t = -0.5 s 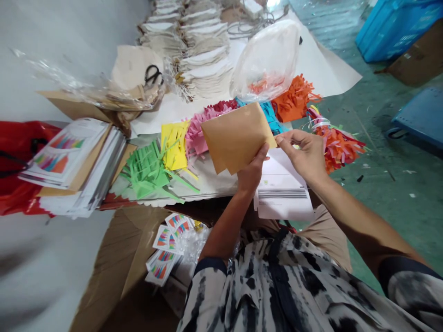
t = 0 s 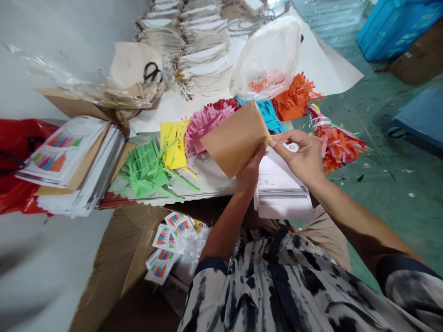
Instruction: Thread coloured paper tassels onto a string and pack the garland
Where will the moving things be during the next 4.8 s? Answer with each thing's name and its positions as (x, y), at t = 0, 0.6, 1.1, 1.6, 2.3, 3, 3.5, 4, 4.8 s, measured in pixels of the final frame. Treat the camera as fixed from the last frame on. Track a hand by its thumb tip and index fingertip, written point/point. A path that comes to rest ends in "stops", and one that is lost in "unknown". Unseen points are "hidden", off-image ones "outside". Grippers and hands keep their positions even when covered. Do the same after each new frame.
tan glossy backing sheets: (237, 139) (236, 140) (254, 140) (258, 154) (257, 148) (243, 156) (239, 157) (256, 151) (286, 120)
left hand: (266, 143)/(261, 144) (261, 145)/(256, 146) (267, 141)/(261, 145) (271, 141)/(268, 145) (269, 148)/(272, 152) (271, 155)/(263, 152) (274, 158)/(263, 156) (261, 165)/(260, 163) (262, 135)/(257, 125)
right hand: (269, 141)/(270, 141) (270, 140)/(271, 148) (272, 143)/(267, 137) (274, 147)/(271, 142) (277, 151)/(273, 144) (275, 154)/(271, 150) (278, 150)/(273, 152) (288, 132)/(285, 132) (319, 101)/(326, 101)

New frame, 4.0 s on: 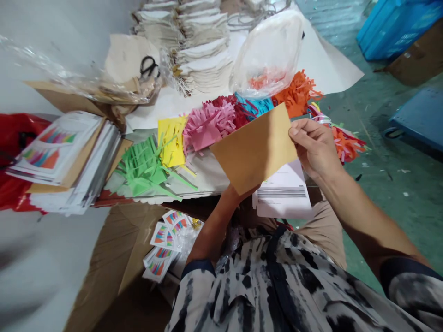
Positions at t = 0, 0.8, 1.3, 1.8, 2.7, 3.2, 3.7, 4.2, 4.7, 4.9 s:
tan glossy backing sheets: (255, 149) (286, 118) (276, 145) (275, 150) (271, 159) (266, 148) (272, 131) (270, 137) (272, 142) (266, 133)
left hand: (260, 164)/(259, 162) (262, 134)/(256, 124) (265, 127)/(265, 129) (267, 127)/(268, 116) (264, 131)/(268, 122) (259, 115)/(256, 120) (268, 127)/(265, 128) (276, 138)/(270, 139) (276, 146)/(273, 148) (272, 146)/(266, 147)
right hand: (287, 131)/(285, 131) (320, 100)/(326, 100) (282, 118)/(280, 111) unknown

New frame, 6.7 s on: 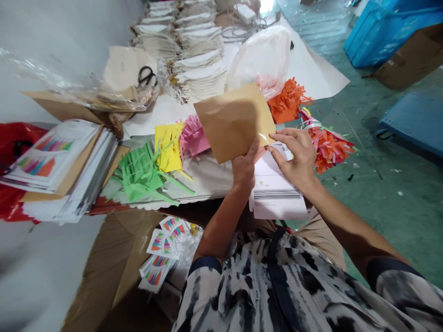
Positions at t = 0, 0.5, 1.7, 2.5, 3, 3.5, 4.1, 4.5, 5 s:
tan glossy backing sheets: (235, 123) (236, 126) (285, 121) (294, 120) (273, 160) (271, 156) (273, 156) (268, 168) (268, 170)
left hand: (259, 137)/(254, 135) (261, 139)/(253, 140) (273, 140)/(269, 139) (272, 139)/(263, 147) (269, 148)/(269, 141) (258, 139)/(254, 140) (259, 136)/(254, 138) (268, 141)/(260, 148) (267, 140)/(262, 144)
right hand: (271, 147)/(269, 137) (273, 152)/(268, 151) (278, 137)/(280, 117) unknown

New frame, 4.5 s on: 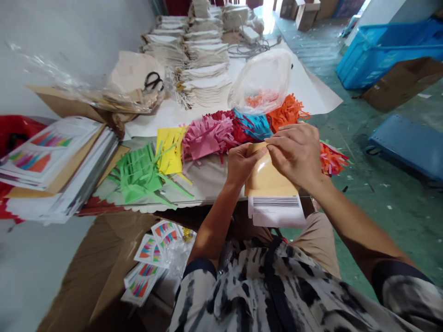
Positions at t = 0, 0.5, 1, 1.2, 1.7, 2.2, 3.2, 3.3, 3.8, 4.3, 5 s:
tan glossy backing sheets: (269, 175) (269, 177) (252, 170) (224, 173) (221, 177) stops
white printed packaging envelope: (277, 209) (277, 209) (277, 209) (277, 209) (277, 209) (277, 209) (277, 209) (277, 209) (273, 177) hidden (372, 153)
left hand: (271, 150)/(262, 156) (270, 148)/(264, 152) (231, 141)/(233, 154) (213, 145)/(212, 147) (269, 155)/(271, 157) (260, 159)/(262, 163) (262, 160)/(263, 163) (261, 159)/(263, 162) (262, 158)/(263, 161) (259, 155)/(258, 130) (280, 134)/(289, 134)
right hand: (267, 146)/(264, 144) (269, 150)/(265, 151) (280, 150)/(279, 150) (285, 139)/(289, 141) (277, 147)/(277, 147) (267, 153)/(270, 155) (268, 152)/(265, 145) (270, 153)/(264, 149) (295, 190)/(273, 179) (310, 142)/(292, 133) (326, 147)/(329, 144)

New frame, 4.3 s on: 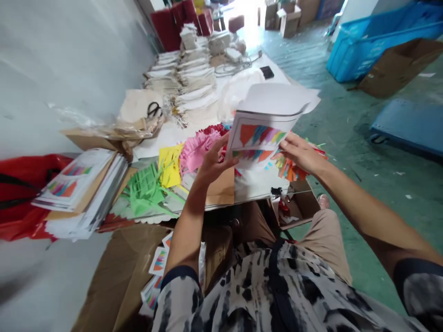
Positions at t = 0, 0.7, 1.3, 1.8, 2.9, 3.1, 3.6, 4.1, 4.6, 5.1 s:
white printed packaging envelope: (267, 125) (270, 157) (265, 148) (276, 150) (283, 155) (283, 155) (283, 158) (279, 159) (280, 163) (275, 163)
multicoloured tassel garland bundle: (295, 163) (310, 149) (327, 196) (299, 201) (297, 191) (296, 190) hidden hidden hidden hidden
left hand: (235, 161)/(235, 139) (260, 139)/(269, 138) (273, 168)/(272, 166) (280, 167)/(276, 170) (287, 173)/(284, 175) (287, 173)/(284, 176) (288, 177)/(286, 179) (287, 182)/(283, 183) (286, 174)/(291, 159) (288, 172)/(293, 159)
right hand: (278, 144)/(266, 138) (307, 145)/(312, 141) (325, 188)/(321, 173) (301, 189)/(297, 180) unknown

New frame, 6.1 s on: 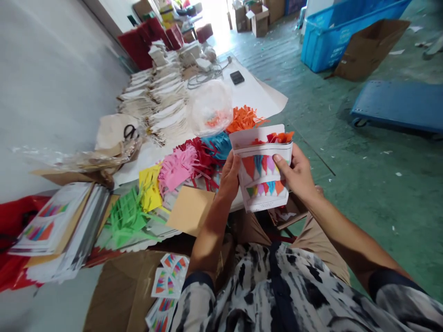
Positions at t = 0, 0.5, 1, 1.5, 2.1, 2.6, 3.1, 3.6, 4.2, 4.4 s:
white printed packaging envelope: (262, 169) (262, 174) (258, 175) (258, 187) (256, 192) (255, 196) stops
multicoloured tassel garland bundle: (276, 139) (270, 147) (264, 154) (259, 172) (259, 164) (260, 169) stops
right hand: (273, 156)/(273, 147) (280, 167)/(274, 150) (277, 176)/(288, 149) (277, 185)/(277, 170) (270, 170)/(270, 168) (264, 175)/(273, 174) (262, 171)/(269, 168) (260, 171)/(265, 163) (262, 173)/(266, 166) (263, 173)/(264, 168)

